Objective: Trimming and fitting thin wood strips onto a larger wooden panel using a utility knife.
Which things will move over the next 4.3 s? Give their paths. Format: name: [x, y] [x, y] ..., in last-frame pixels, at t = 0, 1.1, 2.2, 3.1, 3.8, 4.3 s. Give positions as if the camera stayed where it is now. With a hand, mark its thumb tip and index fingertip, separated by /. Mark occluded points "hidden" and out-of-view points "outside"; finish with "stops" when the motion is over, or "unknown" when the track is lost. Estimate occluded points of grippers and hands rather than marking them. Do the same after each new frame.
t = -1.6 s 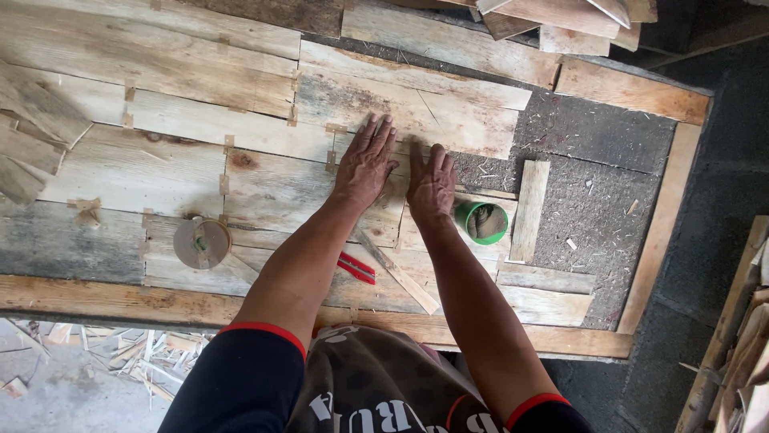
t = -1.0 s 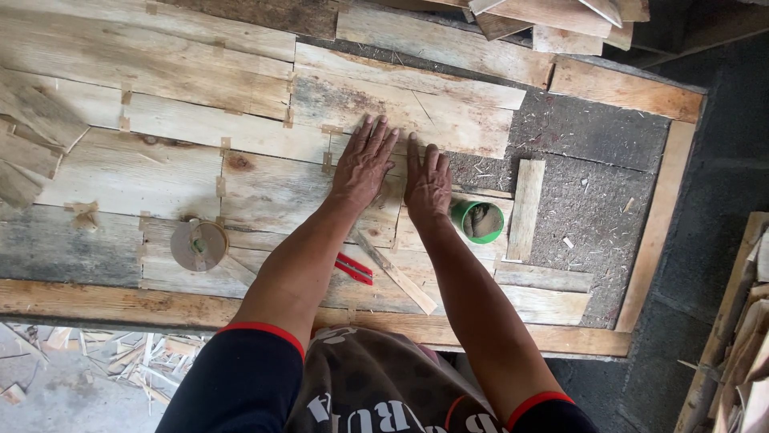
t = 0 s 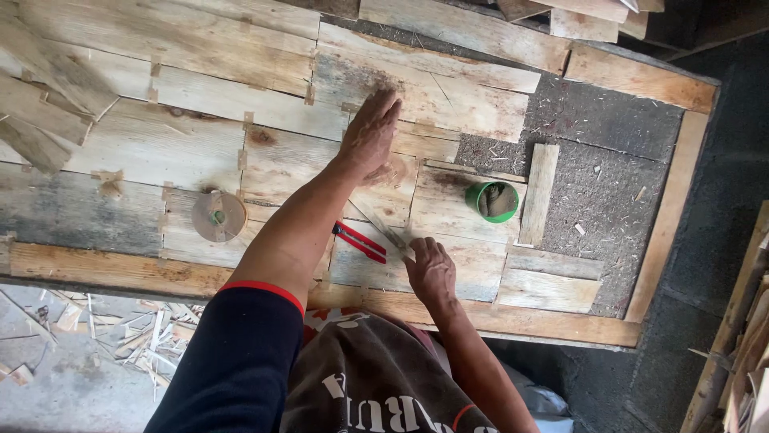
thin tapered wood strip: [395, 242] [404, 106] [385, 36] stops
left hand: [386, 129]/[397, 99] [344, 84]/[337, 46] [343, 80]/[334, 48] stops
right hand: [405, 259]/[413, 247] [447, 86]/[446, 87] [404, 52]/[404, 35] [395, 45]/[397, 42] [390, 76]/[413, 37] [390, 77]/[411, 41]

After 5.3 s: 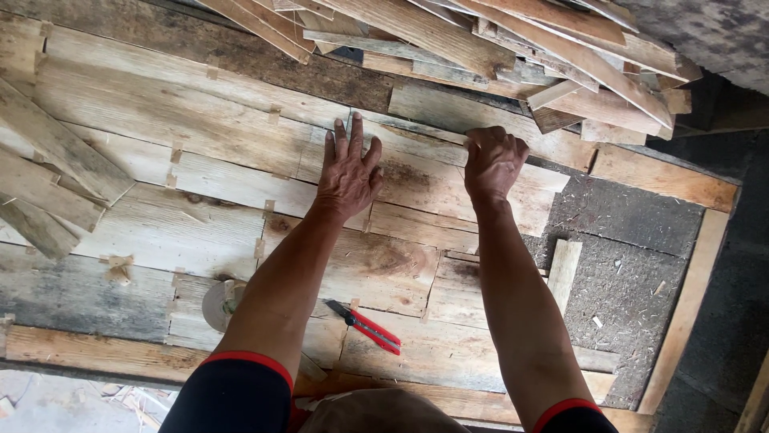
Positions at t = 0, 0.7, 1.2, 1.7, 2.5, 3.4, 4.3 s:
right hand: [468, 141]/[469, 135] [462, 140]/[474, 127] [456, 144]/[463, 130] [455, 146]/[461, 131] [438, 158]/[459, 129] [420, 163]/[447, 130] [423, 166]/[450, 135]

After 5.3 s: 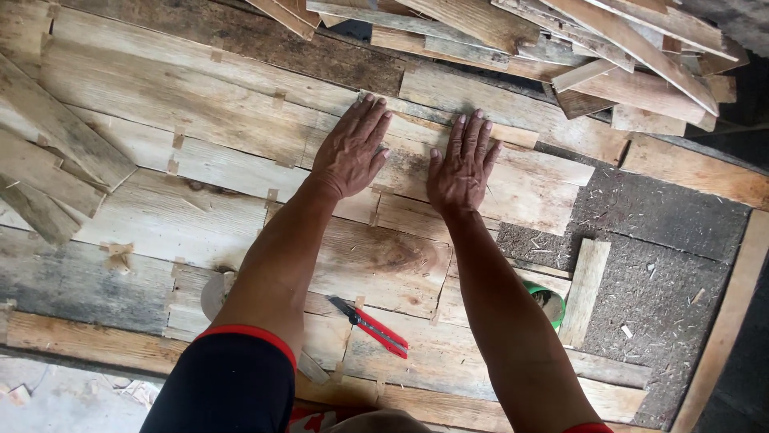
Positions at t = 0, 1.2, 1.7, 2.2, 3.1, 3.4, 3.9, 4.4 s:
red utility knife: [373, 327] [370, 318] [404, 301] [397, 159] [392, 134] [391, 132] [388, 129] [395, 135]
right hand: [437, 150]/[464, 115] [380, 341]/[394, 324] [414, 324]/[416, 320] [395, 184]/[412, 149] [389, 157]/[406, 122] [388, 152]/[408, 119] [393, 148]/[399, 120] [398, 161]/[404, 126]

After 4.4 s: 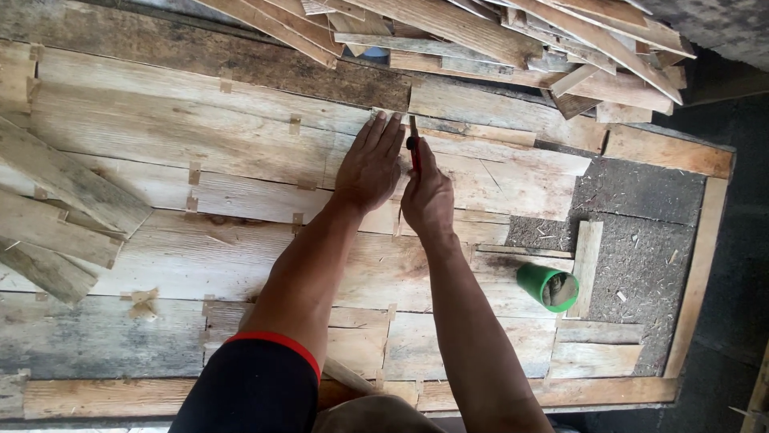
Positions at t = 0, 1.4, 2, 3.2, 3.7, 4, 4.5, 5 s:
red utility knife: [415, 153] [414, 144] [417, 143] [427, 113] [418, 112] stops
right hand: [419, 177]/[419, 144] [418, 154]/[416, 126] [418, 160]/[415, 132] [458, 117]/[433, 102] [452, 122]/[425, 103] [449, 121]/[424, 103] [450, 119]/[423, 101] [450, 118]/[424, 96]

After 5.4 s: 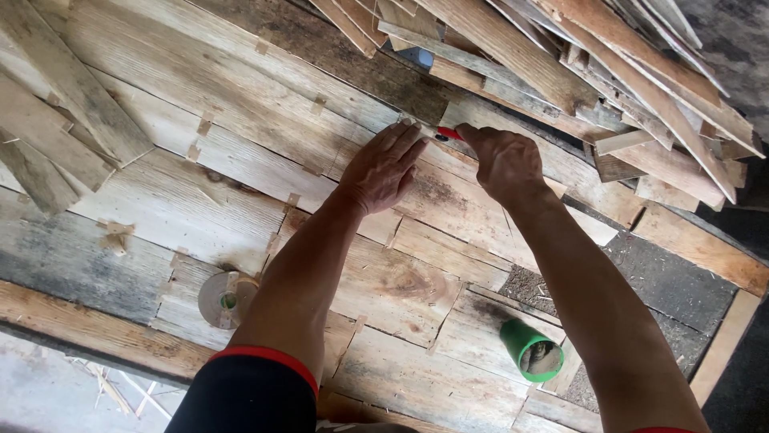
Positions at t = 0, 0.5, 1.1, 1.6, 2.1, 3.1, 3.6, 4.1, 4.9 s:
thin tapered wood strip: [478, 154] [475, 156] [481, 155] [482, 158] [482, 160] [487, 158] [485, 155] [486, 157] [500, 167]
red utility knife: [451, 133] [465, 145] [430, 117] [434, 123] [421, 323] [416, 340] stops
left hand: [414, 170]/[421, 136] [413, 172]/[419, 137] [415, 170]/[419, 135] [413, 171]/[419, 137] [413, 176]/[420, 141] [417, 172]/[428, 140] [416, 171]/[428, 137] [448, 178]/[454, 140] [487, 186]/[493, 145]
right hand: [485, 151]/[465, 124] [500, 159]/[479, 136] [432, 126]/[439, 116] [441, 127]/[449, 125] [432, 319]/[435, 325] [496, 195]/[537, 170] [500, 191]/[537, 168] [500, 189]/[536, 166] [499, 196]/[546, 179]

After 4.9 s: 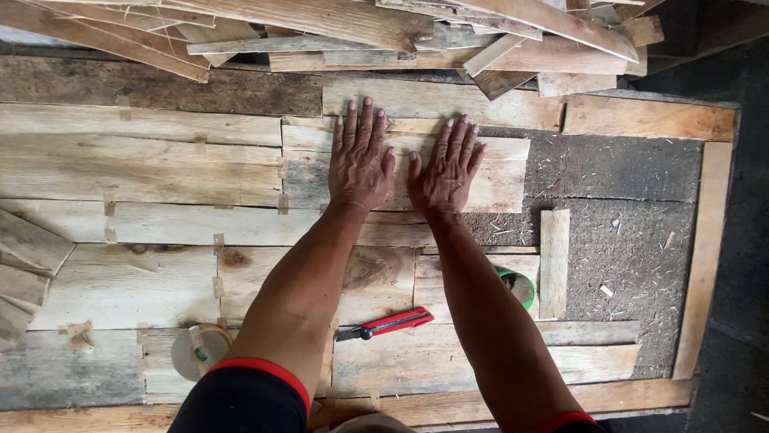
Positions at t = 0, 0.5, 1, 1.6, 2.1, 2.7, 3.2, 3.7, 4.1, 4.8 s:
thin tapered wood strip: [399, 125] [389, 125] [386, 127] [395, 126] [388, 129] [382, 130] [378, 132] [378, 131] [381, 133] [375, 129]
red utility knife: [387, 325] [387, 325] [387, 325] [378, 329] [461, 325] [418, 131] [413, 132] [414, 128] [430, 129] [436, 126]
left hand: [392, 149]/[380, 107] [385, 150]/[371, 116] [386, 152]/[383, 121] [389, 152]/[385, 122] [386, 154]/[384, 124] [386, 157]/[380, 128] [385, 157]/[381, 131] [385, 157]/[380, 129] [383, 157]/[379, 127] [379, 154]/[374, 123]
right hand: [413, 153]/[452, 119] [414, 152]/[454, 119] [414, 160]/[457, 124] [384, 335]/[386, 315] [460, 325]/[457, 318] [438, 134]/[426, 123] [430, 137]/[418, 123] [439, 132]/[420, 115] [454, 134]/[432, 116] [463, 125]/[438, 113]

